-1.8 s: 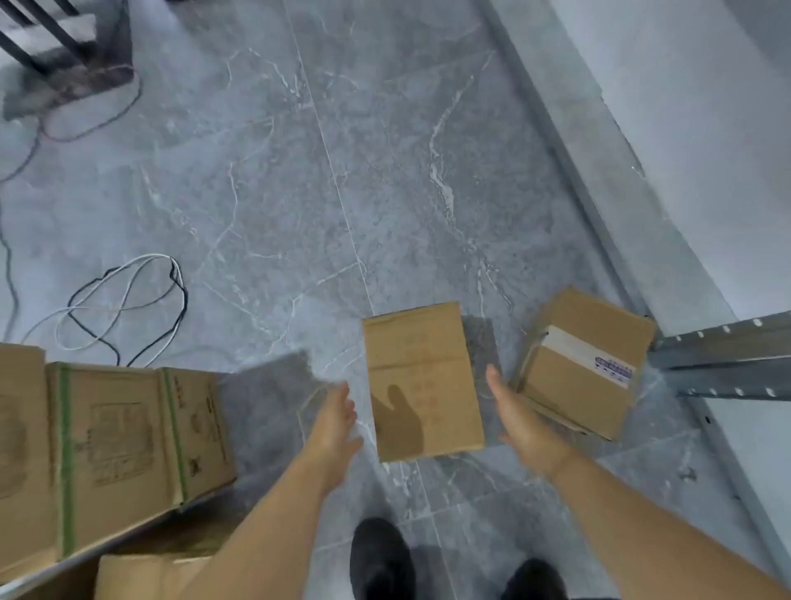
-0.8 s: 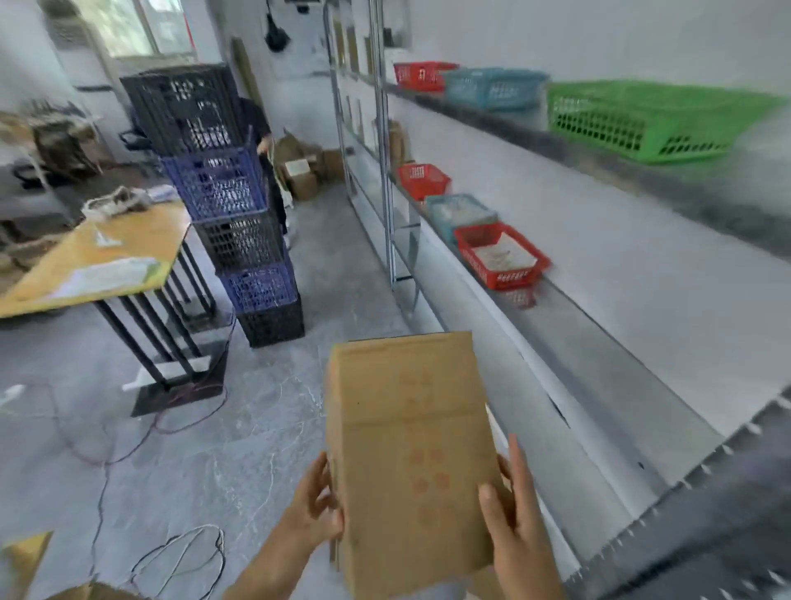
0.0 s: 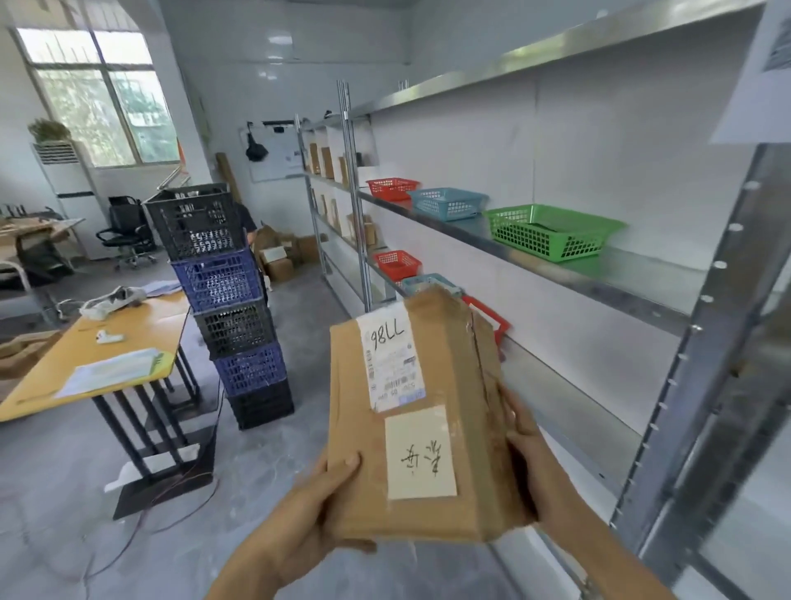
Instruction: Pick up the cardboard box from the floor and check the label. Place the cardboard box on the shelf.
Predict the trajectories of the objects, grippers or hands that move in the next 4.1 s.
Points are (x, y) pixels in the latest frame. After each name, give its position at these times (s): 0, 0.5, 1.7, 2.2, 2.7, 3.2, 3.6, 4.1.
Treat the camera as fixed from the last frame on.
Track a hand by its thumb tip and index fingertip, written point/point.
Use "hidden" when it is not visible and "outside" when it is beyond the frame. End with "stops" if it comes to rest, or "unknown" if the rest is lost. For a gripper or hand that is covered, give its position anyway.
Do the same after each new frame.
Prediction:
cardboard box labeled 泰安 and 7786: (423, 418) (426, 382) (482, 364) (464, 340) (538, 370) hidden hidden hidden
left hand: (369, 462)/(372, 439) (371, 419)/(365, 360) (368, 377)/(350, 316) (393, 350)/(401, 331) (444, 369)/(460, 352) outside unknown
right hand: (499, 427)/(490, 387) (546, 321)/(529, 287) (585, 348)/(615, 312) (551, 372)/(537, 328) (629, 425)/(629, 365) unknown

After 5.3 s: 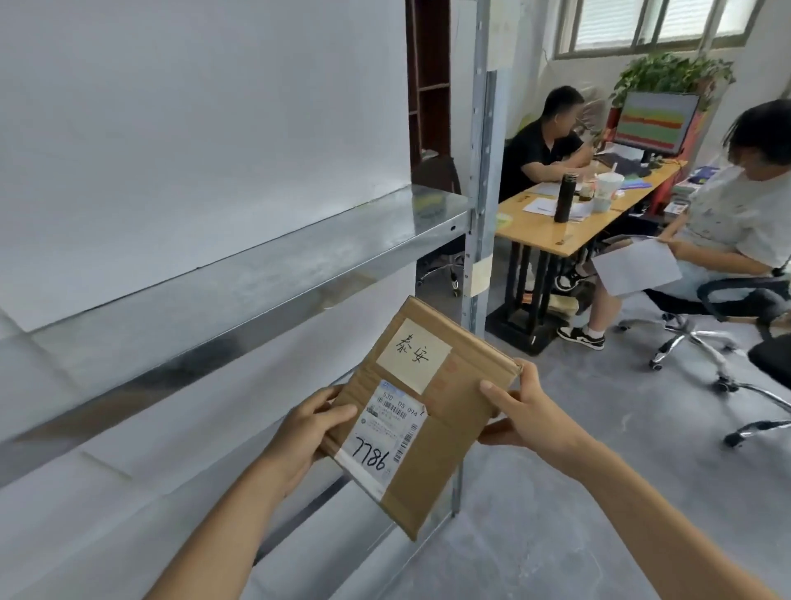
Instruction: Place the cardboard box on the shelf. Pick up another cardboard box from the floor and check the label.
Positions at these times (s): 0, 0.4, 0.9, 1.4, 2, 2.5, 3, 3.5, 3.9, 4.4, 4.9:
cardboard box labeled 泰安 and 7786: (414, 411) (403, 354) (403, 343) (414, 338) (415, 352) hidden hidden hidden hidden hidden hidden
left hand: (355, 412)/(361, 397) (353, 374)/(338, 368) (369, 364)/(353, 359) (353, 350)/(355, 350) outside/(69, 538) unknown
right hand: (482, 380)/(496, 360) (444, 339)/(454, 329) (436, 354)/(438, 338) (448, 337)/(446, 328) (297, 352)/(259, 364) unknown

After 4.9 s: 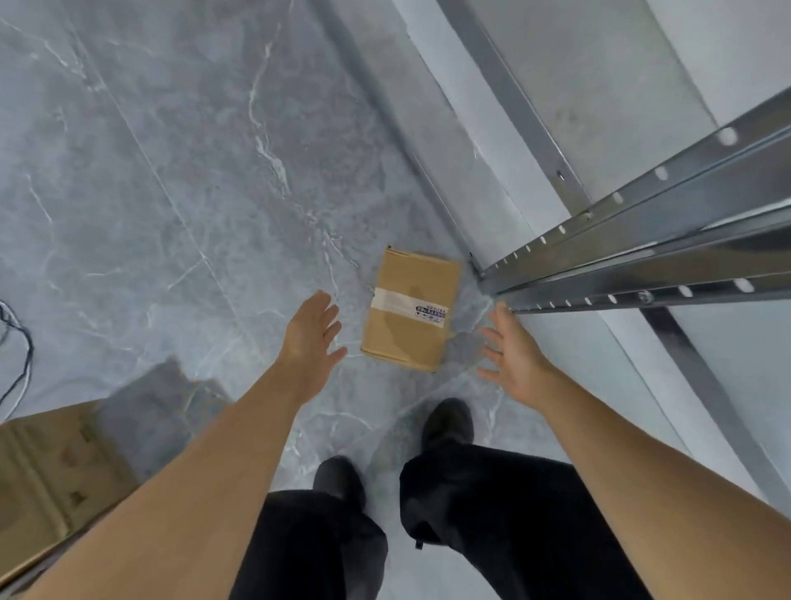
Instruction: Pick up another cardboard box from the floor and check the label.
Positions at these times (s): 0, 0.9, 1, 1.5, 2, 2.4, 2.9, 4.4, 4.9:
cardboard box with white tape, labeled 济南: (412, 309) (388, 301) (375, 284) hidden hidden hidden hidden hidden hidden
left hand: (319, 293)/(329, 294) (314, 296)/(343, 300) (263, 301)/(299, 295) unknown
right hand: (497, 304)/(485, 315) (430, 297)/(416, 291) (430, 298)/(410, 269) unknown

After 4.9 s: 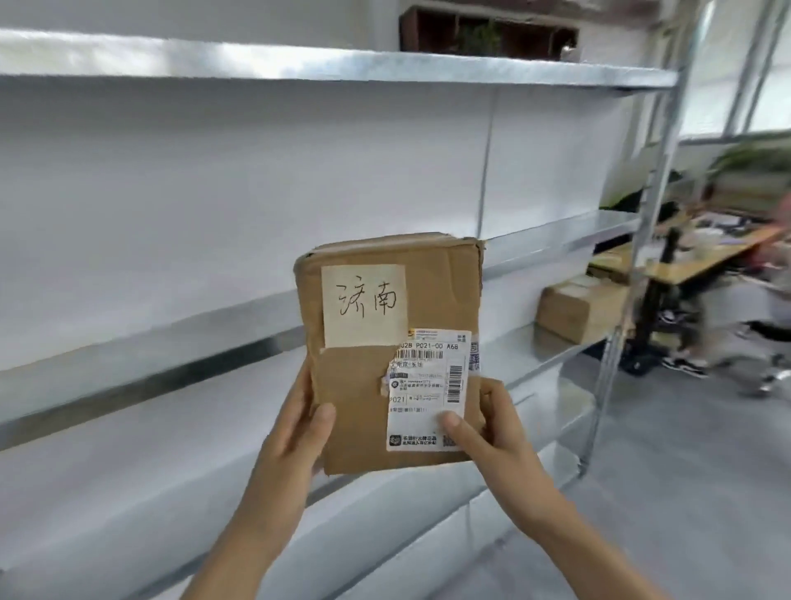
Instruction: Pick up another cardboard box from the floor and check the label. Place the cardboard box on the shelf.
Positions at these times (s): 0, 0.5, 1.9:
cardboard box with white tape, labeled 济南: (392, 354) (782, 306) (624, 180)
left hand: (342, 403)/(319, 352) (707, 317)/(699, 282) (618, 172)/(584, 156)
right hand: (450, 417)/(458, 392) outside (654, 166)/(656, 168)

